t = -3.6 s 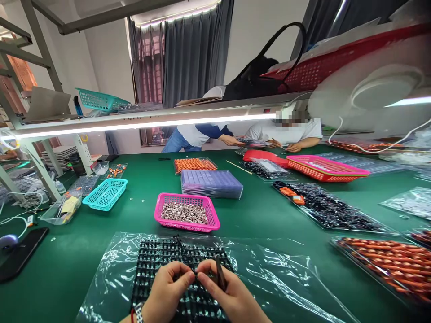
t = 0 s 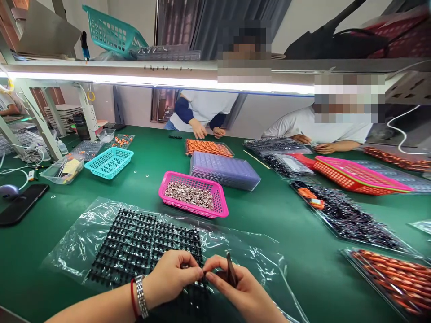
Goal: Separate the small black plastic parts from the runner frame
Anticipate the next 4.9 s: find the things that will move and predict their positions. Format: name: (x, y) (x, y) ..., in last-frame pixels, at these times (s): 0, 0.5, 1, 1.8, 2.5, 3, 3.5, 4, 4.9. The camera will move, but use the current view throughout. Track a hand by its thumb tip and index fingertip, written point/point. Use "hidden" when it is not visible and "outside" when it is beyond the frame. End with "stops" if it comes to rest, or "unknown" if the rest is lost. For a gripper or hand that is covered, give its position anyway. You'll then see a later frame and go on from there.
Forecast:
metal tweezers: (231, 271) (232, 270) (233, 269) (224, 253) stops
left hand: (202, 273)/(197, 280) (205, 273)/(200, 279) (203, 272)/(202, 277) (206, 263)/(204, 267) (199, 249)/(195, 257) (197, 245)/(194, 255) (195, 252)/(193, 238) (202, 258)/(195, 249) (198, 254)/(192, 240)
right hand: (205, 273)/(205, 279) (208, 272)/(207, 278) (208, 270)/(207, 277) (216, 268)/(209, 259) (225, 264)/(224, 267) (224, 263)/(219, 261) (228, 247)/(222, 246) (227, 248)/(225, 248) (237, 247)/(237, 241)

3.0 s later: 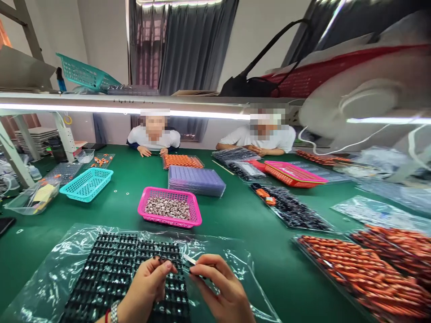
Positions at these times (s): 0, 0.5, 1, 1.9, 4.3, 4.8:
left hand: (172, 260)/(173, 272) (173, 269)/(173, 254) (178, 273)/(173, 266) (173, 269)/(170, 257) (174, 268)/(171, 263) (172, 265)/(172, 263)
right hand: (197, 274)/(192, 272) (200, 258)/(196, 257) (200, 259)/(199, 260) (207, 256)/(209, 250) unknown

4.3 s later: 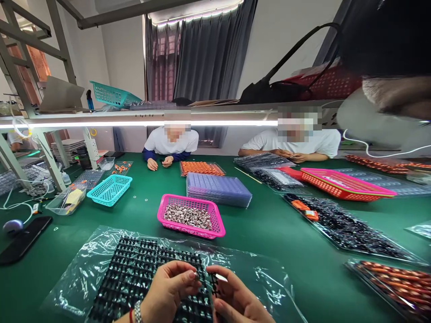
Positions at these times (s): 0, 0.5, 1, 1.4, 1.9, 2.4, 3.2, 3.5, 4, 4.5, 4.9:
black plastic strip of parts: hidden (207, 284) (208, 292) (210, 296) (211, 293) stops
small silver metal ring: (196, 275) (196, 276) (201, 279) (204, 283) (204, 279) (206, 282) (208, 284) stops
left hand: (198, 274)/(194, 270) (196, 271)/(195, 271) (203, 280)/(202, 271) (208, 288)/(208, 279) (206, 282)/(206, 275) (209, 287)/(209, 278) (212, 292)/(207, 281) (211, 293)/(206, 282) (212, 294)/(207, 283) stops

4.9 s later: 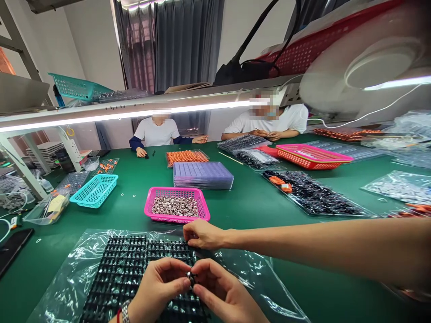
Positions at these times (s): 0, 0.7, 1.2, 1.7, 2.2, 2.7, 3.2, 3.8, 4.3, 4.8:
left hand: (193, 283)/(193, 274) (192, 281)/(188, 279) (193, 283)/(188, 278) (190, 277)/(185, 268) (194, 286)/(190, 278) (193, 290)/(190, 272) (190, 277)/(190, 270) (183, 288)/(188, 280) (186, 294)/(190, 285) (190, 296)/(189, 282)
right hand: (194, 285)/(192, 279) (193, 283)/(189, 278) (191, 286)/(185, 276) (192, 283)/(189, 275) (194, 284)/(190, 276) (194, 283)/(190, 278) (193, 284)/(190, 279) (191, 287)/(192, 280) (188, 292)/(191, 287) (196, 283)/(193, 274)

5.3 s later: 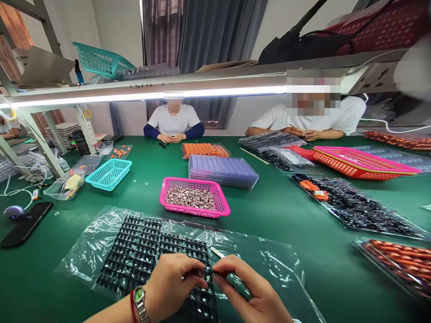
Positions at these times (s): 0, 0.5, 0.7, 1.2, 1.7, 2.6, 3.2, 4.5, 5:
metal tweezers: (219, 253) (219, 253) (219, 253) (219, 253) (219, 253) (219, 253) (219, 253) hidden (238, 267)
black plastic strip of parts: (210, 283) (223, 285) (236, 286) (228, 278) (215, 282) (212, 285) (211, 284) (223, 273) hidden
left hand: (205, 283)/(208, 271) (217, 286)/(212, 275) (222, 298)/(235, 298) (229, 263)/(228, 274) (226, 275)/(209, 276) (220, 271)/(211, 281) (221, 270)/(215, 277) (240, 256)/(235, 259) (232, 254)/(221, 260)
right hand: (217, 277)/(214, 277) (226, 268)/(219, 263) (252, 256)/(246, 254) (241, 262)/(239, 261) (229, 270)/(225, 266) (226, 271)/(224, 273) (225, 272)/(222, 275) (241, 258)/(234, 258) (238, 263)/(231, 253)

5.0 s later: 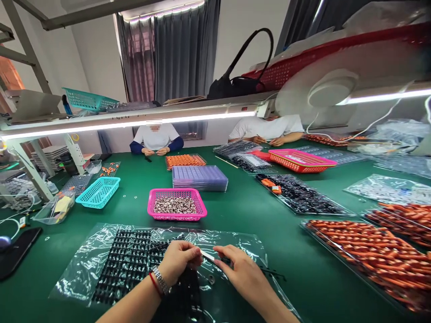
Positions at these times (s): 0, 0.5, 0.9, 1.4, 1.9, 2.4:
metal tweezers: (211, 258) (232, 248) (228, 257) (248, 248) (256, 247) (220, 264)
left hand: (205, 248)/(201, 257) (200, 245)/(198, 253) (201, 246)/(199, 255) (222, 271)/(215, 271) (175, 244)/(173, 239) (172, 242)/(172, 242)
right hand: (216, 258)/(210, 250) (223, 248)/(221, 241) (214, 258)/(211, 252) (227, 244)/(228, 245) (243, 240)/(239, 244) (217, 264)/(217, 272)

